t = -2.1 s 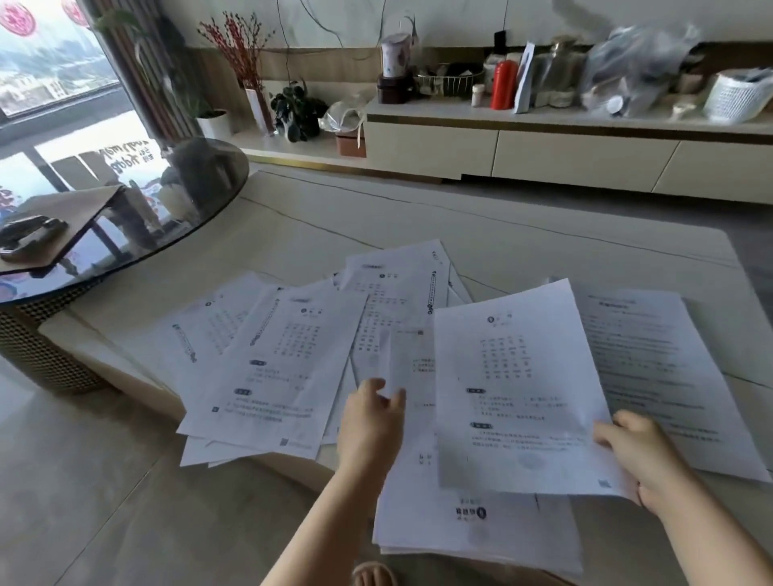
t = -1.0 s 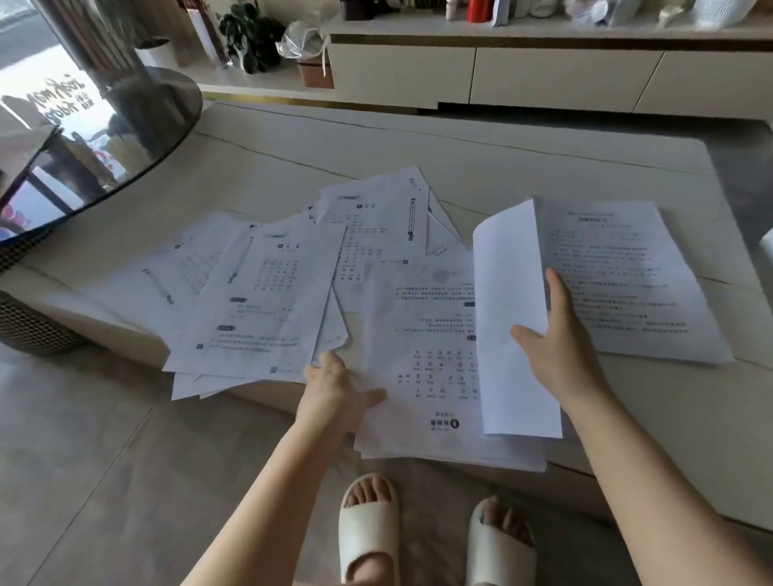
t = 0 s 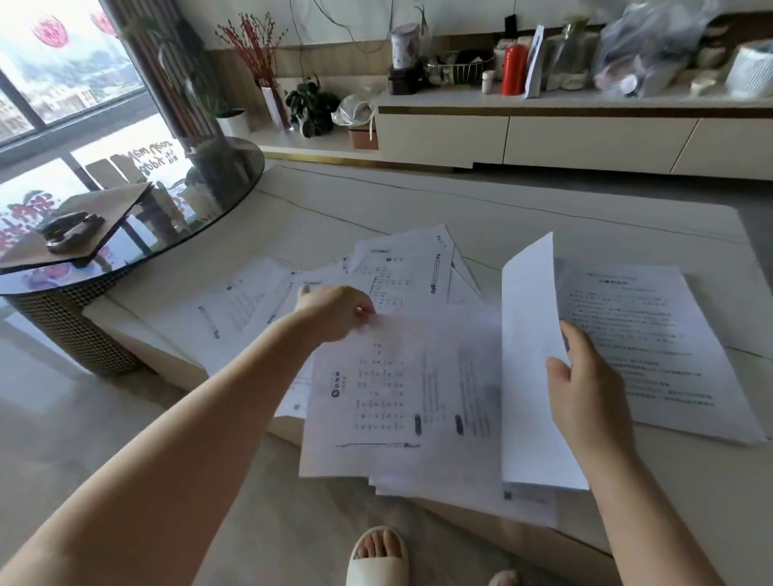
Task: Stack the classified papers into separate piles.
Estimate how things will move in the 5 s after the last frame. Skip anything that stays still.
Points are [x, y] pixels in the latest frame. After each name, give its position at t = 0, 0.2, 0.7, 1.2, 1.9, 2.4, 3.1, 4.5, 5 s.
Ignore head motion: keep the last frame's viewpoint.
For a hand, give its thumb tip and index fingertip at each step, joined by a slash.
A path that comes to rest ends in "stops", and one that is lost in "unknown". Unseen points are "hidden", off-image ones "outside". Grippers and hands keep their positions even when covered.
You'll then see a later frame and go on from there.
printed poem sheets: [534, 369] [535, 365] [502, 374] [486, 381] [517, 371] [511, 382] [502, 392] [472, 415] [474, 422]
printed poem sheet: [405, 393] [433, 381] [416, 383] [415, 378] [450, 387] [484, 374] [475, 379] hidden hidden
few printed poem sheets: hidden hidden hidden hidden hidden [446, 428] [435, 417] [441, 223] [563, 284]
left hand: [368, 310]/[373, 310] [408, 309]/[416, 269] [367, 419]/[361, 435] [395, 372]/[379, 361] [410, 380]/[405, 368] [414, 414]/[409, 423] [397, 454]/[393, 451] [386, 258]/[383, 264] [507, 304]/[515, 293]
right hand: [556, 359]/[561, 325] [551, 356]/[558, 324] [515, 364]/[510, 336] [500, 364]/[494, 339] [535, 365]/[516, 341] [514, 384]/[538, 399] [506, 386]/[532, 407] [496, 398]/[478, 352] [493, 393]/[477, 356]

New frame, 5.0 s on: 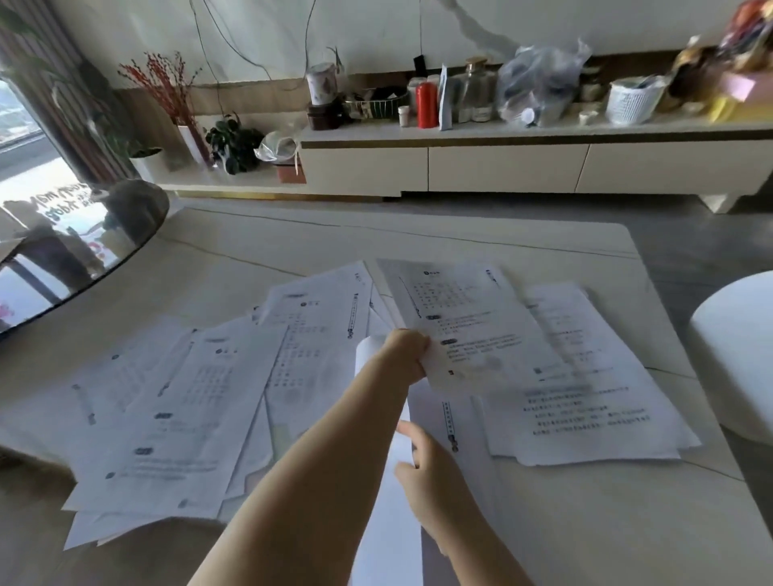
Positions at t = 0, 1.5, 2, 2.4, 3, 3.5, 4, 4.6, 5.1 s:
printed poem sheets: [389, 495] [409, 437] [374, 446] [367, 459] [389, 431] [420, 446] [428, 441] [341, 443] [313, 426]
few printed poem sheets: [471, 324] [353, 412] stops
printed poem sheet: hidden hidden hidden hidden hidden [353, 491] [356, 485] [216, 441] [299, 421]
left hand: [422, 347]/[430, 333] [289, 542]/[273, 539] [331, 513]/[338, 491] [311, 493]/[327, 480] [327, 489]/[348, 482] [308, 491]/[315, 476] [319, 501]/[300, 495] [151, 456]/[170, 434] [308, 487]/[303, 448]
right hand: [407, 457]/[390, 414] [428, 430]/[416, 410] [381, 438]/[382, 439] [320, 475]/[309, 441] [411, 440]/[393, 432] [423, 449]/[439, 464] [444, 439]/[455, 461] [317, 445]/[343, 483] [320, 431]/[342, 465]

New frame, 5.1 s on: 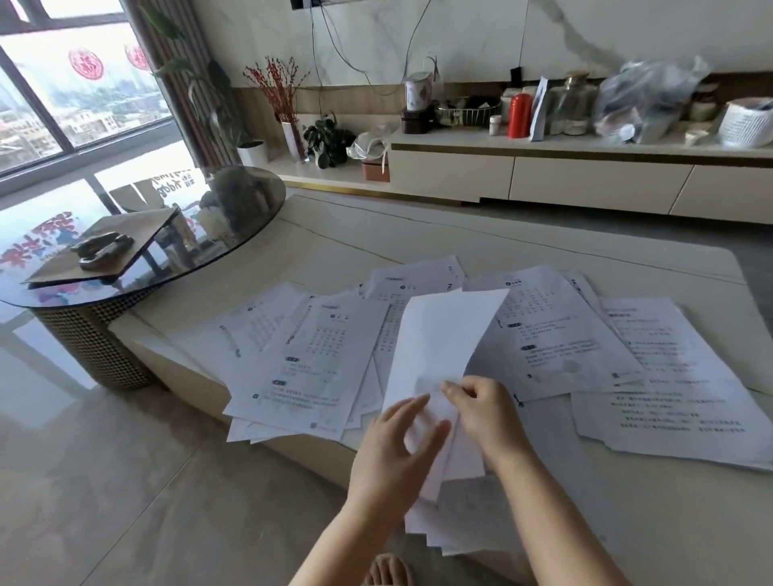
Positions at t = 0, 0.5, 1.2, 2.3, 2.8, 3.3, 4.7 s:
printed poem sheets: [441, 375] [506, 370] [627, 380] [466, 417] [523, 410] [630, 369] [612, 359]
printed poem sheet: hidden hidden hidden hidden [471, 430] [495, 312] [525, 314]
left hand: [441, 416]/[430, 390] [419, 461]/[391, 461] [419, 430]/[429, 446] [433, 447]/[426, 413] [419, 400]/[414, 429] [421, 287]/[429, 288] [472, 298]/[470, 292]
right hand: [440, 381]/[463, 407] [543, 351]/[564, 297] [683, 343]/[690, 294] [470, 432]/[462, 422] [538, 411]/[515, 388] [644, 371]/[654, 330] [628, 354]/[631, 325]

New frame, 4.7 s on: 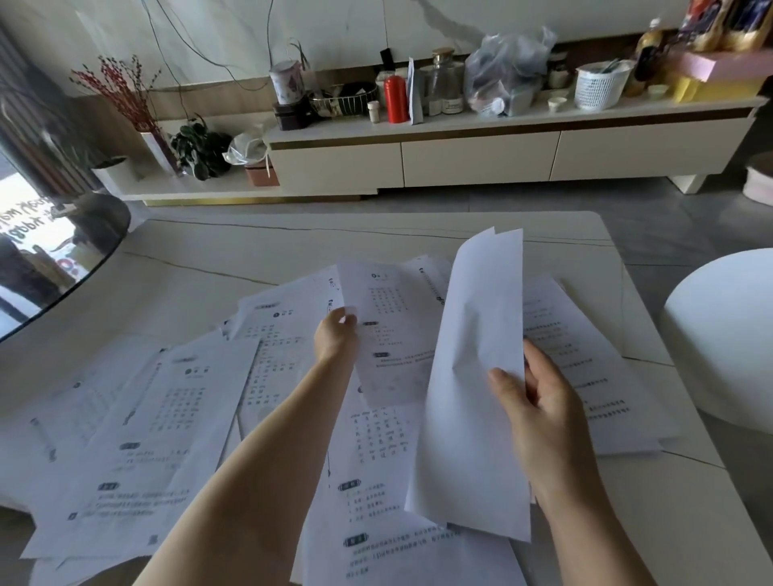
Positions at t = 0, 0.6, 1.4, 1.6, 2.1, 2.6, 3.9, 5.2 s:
printed poem sheets: [477, 381] [425, 406] [363, 449] [323, 490] [282, 513] [333, 480] [309, 497] [437, 336]
printed poem sheet: [393, 332] [335, 375] [335, 375] [335, 375] [335, 375] [335, 375] [335, 375] hidden
left hand: [346, 316]/[346, 308] [299, 513]/[276, 537] outside/[211, 558] [225, 557]/[198, 548] [179, 555]/[199, 551] [203, 549]/[207, 547] [246, 510]/[254, 495] [382, 351]/[344, 310]
right hand: [494, 370]/[490, 337] [443, 399]/[430, 373] [370, 436]/[370, 386] [325, 468]/[311, 426] [281, 493]/[271, 470] [334, 455]/[346, 478] [320, 481]/[325, 453] [469, 320]/[475, 313]

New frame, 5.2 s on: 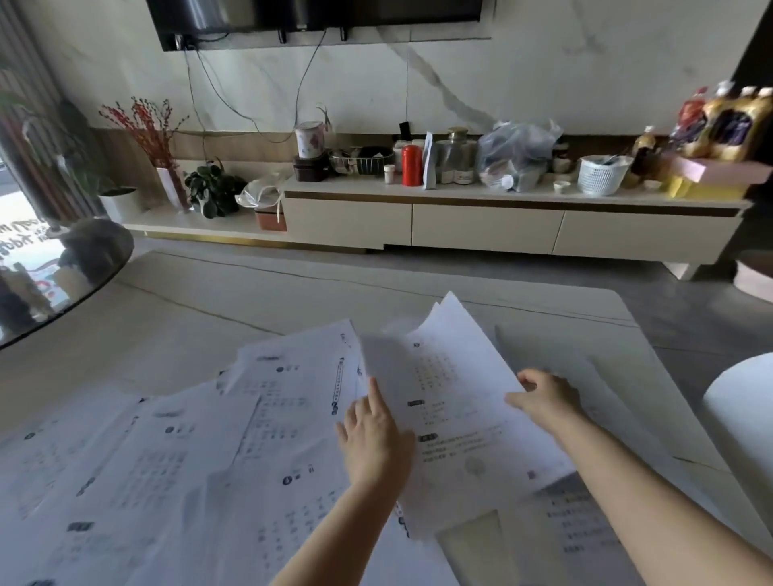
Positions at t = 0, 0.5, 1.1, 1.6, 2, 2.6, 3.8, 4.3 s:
printed poem sheets: [465, 411] [474, 410] [503, 314] [396, 365] [331, 476] [311, 417] [275, 460] [263, 485]
loose pile of printed sheets: [121, 483] [121, 483] [121, 483] [121, 483] [121, 483] [121, 483] [121, 483] [132, 506]
left hand: [405, 424]/[365, 373] [420, 422]/[393, 390] [378, 369]/[349, 363] [226, 435]/[244, 378] [228, 426]/[221, 422] [212, 438]/[199, 406] [45, 560]/[12, 536] outside
right hand: [503, 396]/[508, 388] [489, 387]/[499, 377] [554, 315]/[559, 302] [505, 401]/[484, 356] [398, 482]/[406, 428] [393, 411]/[411, 364] [338, 545]/[335, 543] [317, 561]/[311, 558]

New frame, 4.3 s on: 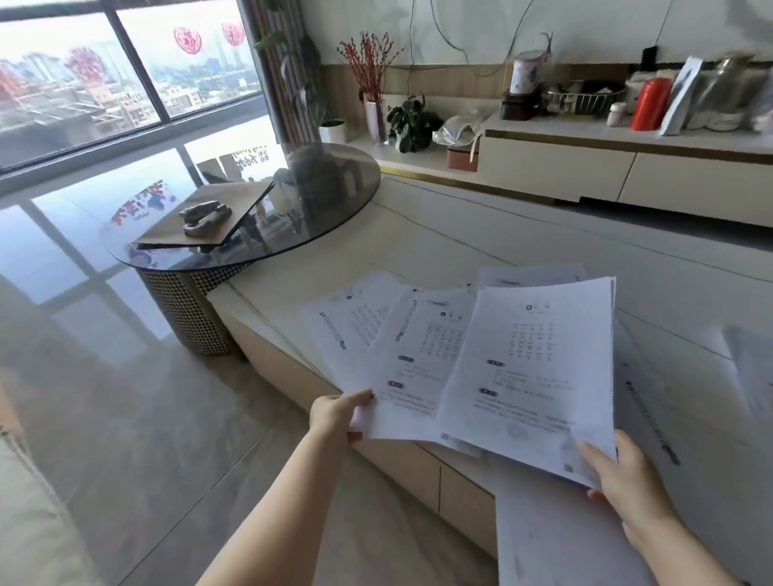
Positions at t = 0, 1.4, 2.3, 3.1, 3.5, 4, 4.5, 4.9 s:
printed poem sheets: [534, 375] outside outside outside outside outside outside outside
loose pile of printed sheets: [399, 362] [687, 501] outside outside outside outside outside outside
left hand: [375, 397]/[364, 406] [606, 492]/[601, 468] outside outside outside outside [761, 434]/[745, 427] [764, 452]/[721, 413]
right hand: [580, 441]/[576, 437] outside outside outside outside outside outside outside

